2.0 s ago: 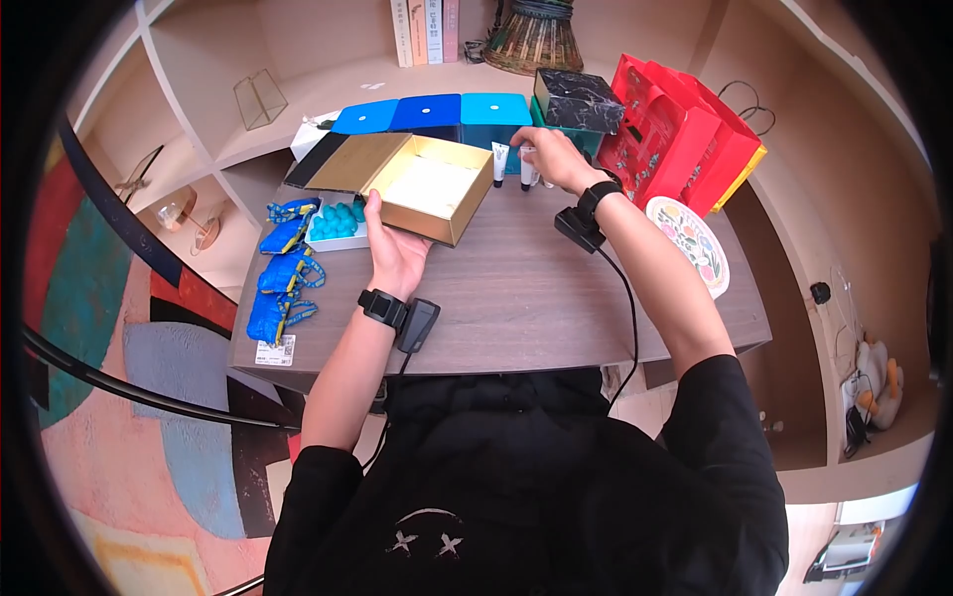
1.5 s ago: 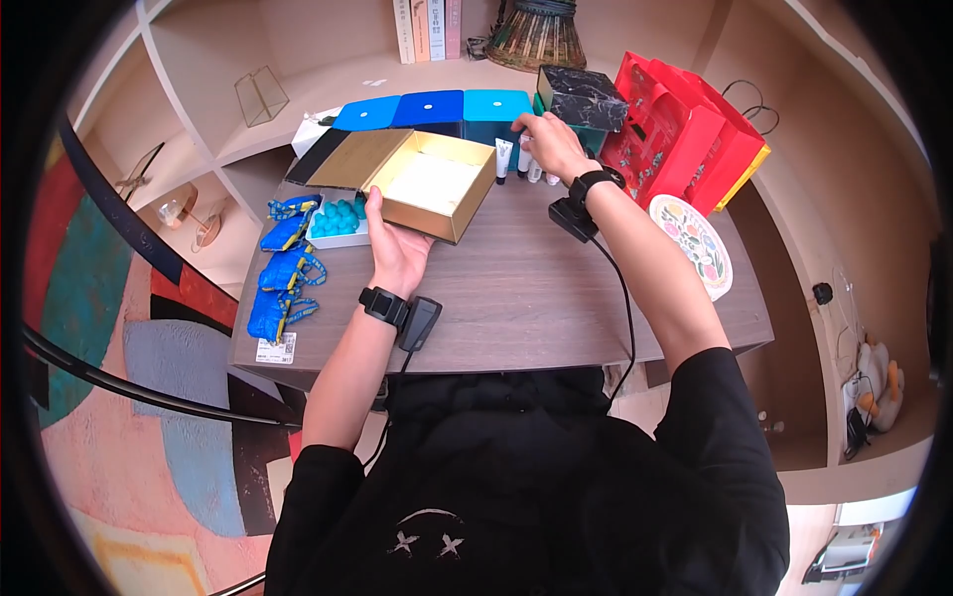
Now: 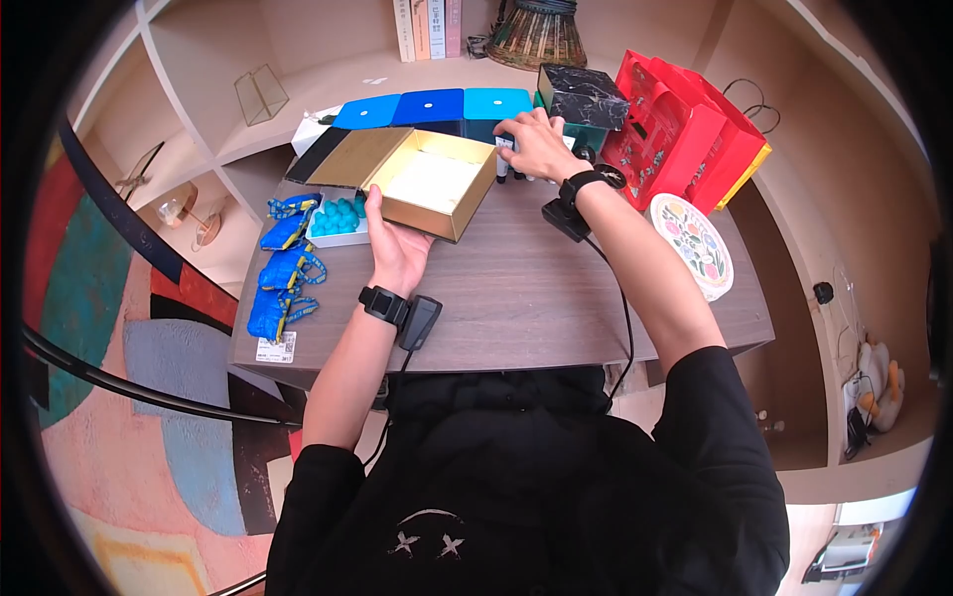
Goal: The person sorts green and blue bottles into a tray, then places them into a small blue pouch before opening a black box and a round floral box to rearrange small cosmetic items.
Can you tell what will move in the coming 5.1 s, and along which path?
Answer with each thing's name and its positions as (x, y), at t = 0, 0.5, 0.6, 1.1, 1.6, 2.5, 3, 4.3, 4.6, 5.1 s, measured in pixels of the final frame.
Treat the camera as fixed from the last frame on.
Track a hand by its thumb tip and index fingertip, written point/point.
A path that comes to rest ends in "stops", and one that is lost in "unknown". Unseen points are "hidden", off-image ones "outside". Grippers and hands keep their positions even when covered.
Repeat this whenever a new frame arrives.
black marble-pattern box with gold interior: (432, 183) hidden hidden hidden (465, 199) (487, 232) (492, 226) (521, 73) (584, 58) (581, 69)
right hand: (505, 149)/(498, 135) (501, 143)/(500, 137) (500, 143)/(500, 137) (505, 132)/(505, 120) (529, 155)/(496, 174) (531, 198)/(504, 183) (549, 176)/(506, 191) (578, 72)/(564, 80) (613, 44)/(615, 59) (577, 77)/(604, 49)

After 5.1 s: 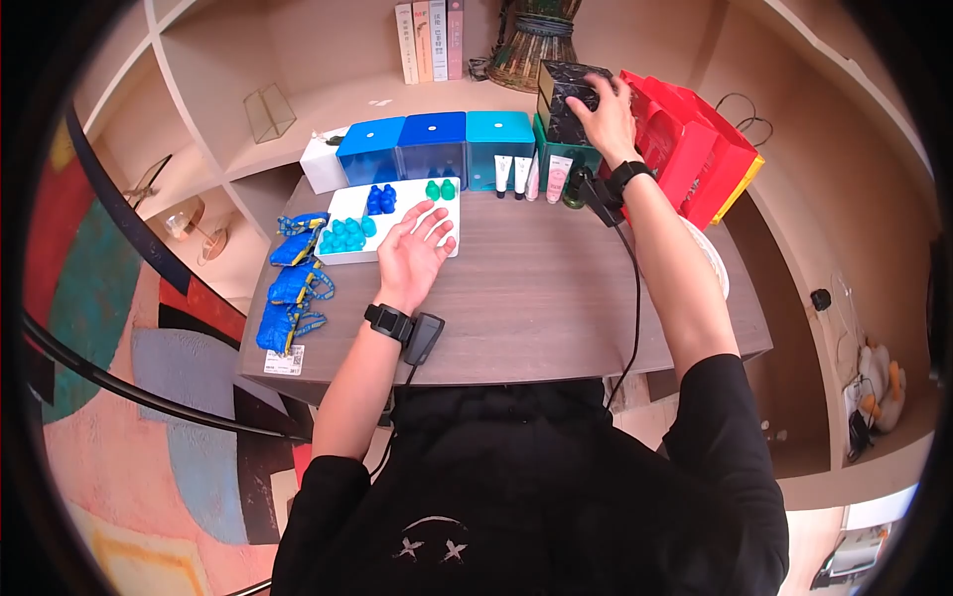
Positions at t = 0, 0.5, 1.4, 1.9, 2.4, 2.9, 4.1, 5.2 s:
round floral lid: (712, 256) (712, 256) (683, 259) (623, 262) (543, 257) (540, 253) (547, 245) (570, 208)
round pink box base: (667, 286) (667, 286) (667, 287) (610, 295) (536, 297) (532, 296) (535, 292) (545, 269)
left hand: (409, 218)/(430, 203) (410, 219)/(431, 204) (418, 222)/(442, 208) (445, 230)/(465, 213) (456, 240)/(465, 207) (480, 273)/(475, 215) (455, 240)/(461, 204) (424, 230)/(449, 193)
right hand: (573, 99)/(598, 71) (591, 120)/(603, 87) (682, 271)/(693, 243) (615, 273)/(633, 232) (576, 229)/(589, 218) (587, 230)/(584, 267) (597, 217)/(598, 238) (599, 203)/(599, 186)

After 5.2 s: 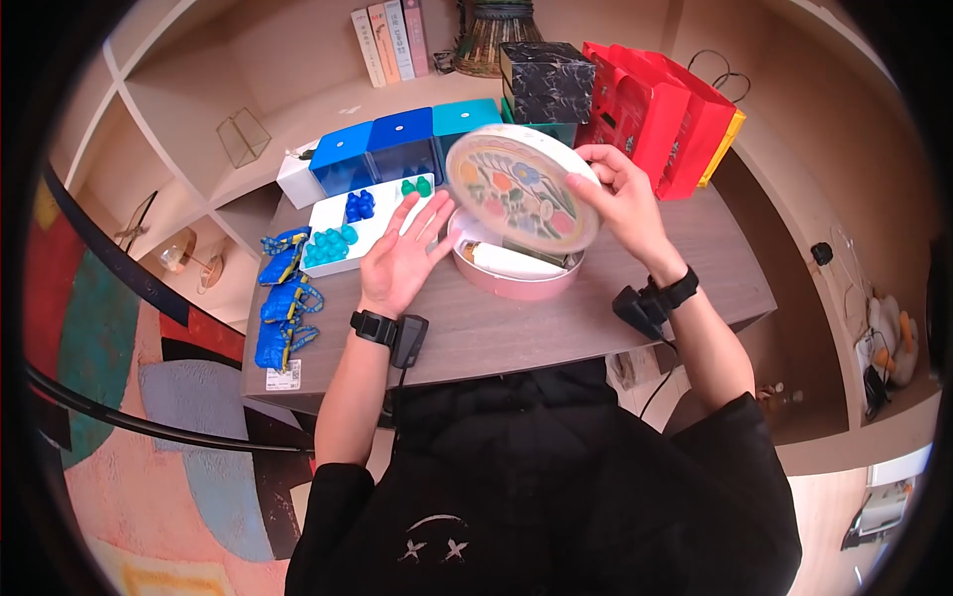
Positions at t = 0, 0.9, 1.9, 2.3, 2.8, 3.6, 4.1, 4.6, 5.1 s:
round floral lid: (521, 189) (416, 201) stops
large white tube with gold cap: (514, 262) (514, 262) (506, 261) (508, 250) (546, 241) (609, 149) (632, 176) (625, 170) (613, 164)
left hand: (392, 233)/(415, 192) (378, 215)/(395, 204) stops
right hand: (566, 179)/(565, 162) (537, 234)/(522, 214) (542, 275)/(533, 256) (547, 251)/(525, 229) (543, 225)/(530, 203) (584, 173)/(588, 156) (615, 193)/(631, 174) (614, 201)/(632, 184) (616, 196)/(627, 183)

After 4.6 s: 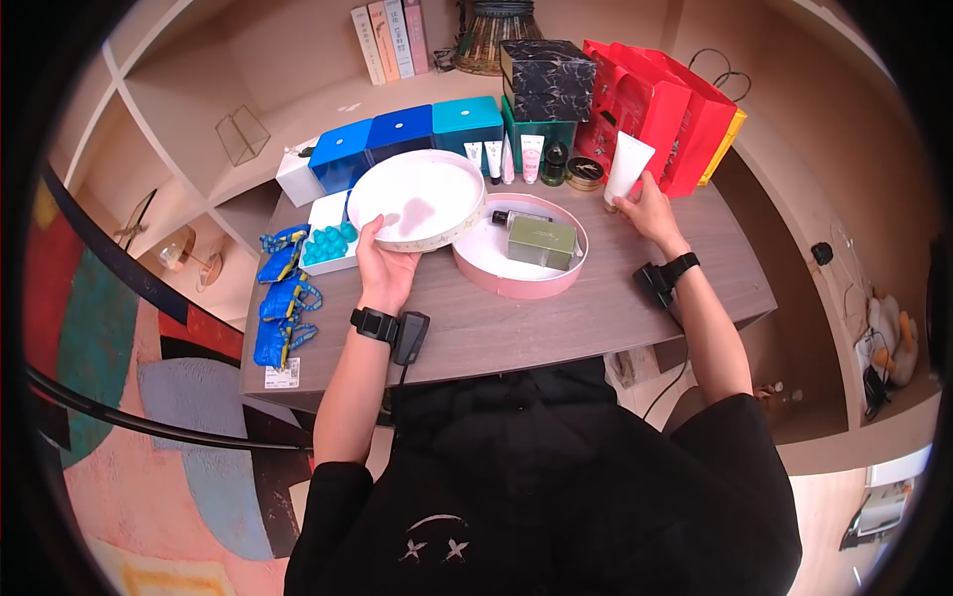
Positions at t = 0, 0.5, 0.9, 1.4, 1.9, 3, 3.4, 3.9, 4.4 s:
small olive green carton: (542, 243) (542, 243) (538, 241) (532, 209) (590, 191) (582, 191) (576, 175) stops
right hand: (614, 199)/(632, 182) (616, 195)/(627, 181) (547, 252)/(544, 221) (541, 236)/(542, 188) (587, 203)/(597, 160) (594, 201)/(598, 195) (584, 222)/(572, 216) (578, 227)/(566, 207) (543, 246)/(523, 226)

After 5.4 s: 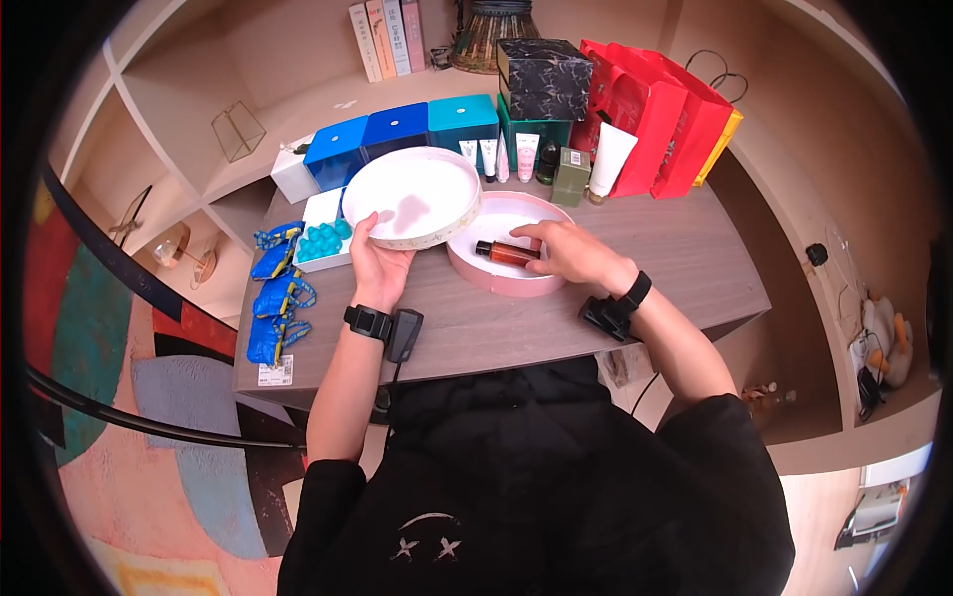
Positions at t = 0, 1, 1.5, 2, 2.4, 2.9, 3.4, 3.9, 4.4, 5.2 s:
round floral lid: hidden (413, 196) (413, 197) (413, 196) (413, 196) (413, 197) (414, 199) (395, 180) (372, 159) (508, 246)
brown bottle with black cap: (509, 253) (586, 173) (583, 208) (552, 198) (548, 194) (544, 175) stops
right hand: (532, 268)/(516, 233) (564, 195)/(574, 168) (579, 227)/(590, 205) (562, 222)/(569, 194) (560, 229)/(554, 224) (552, 238)/(542, 208) (550, 245)/(535, 213) (548, 245)/(533, 216) (549, 245)/(535, 220) (558, 220)/(545, 210)

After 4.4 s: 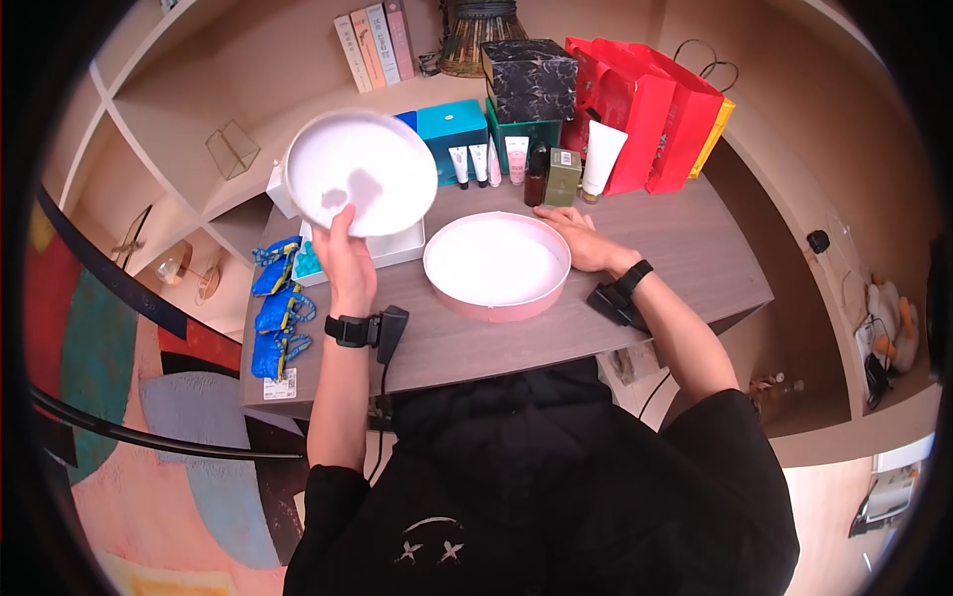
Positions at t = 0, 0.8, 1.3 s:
round floral lid: (360, 173) (499, 252) (493, 253)
round pink box base: (496, 265) (496, 265) (496, 296)
left hand: (350, 205)/(342, 187) (486, 278)/(475, 223) (469, 318)/(460, 237)
right hand: (544, 248)/(529, 223) (551, 222)/(538, 212) (521, 223)/(541, 234)

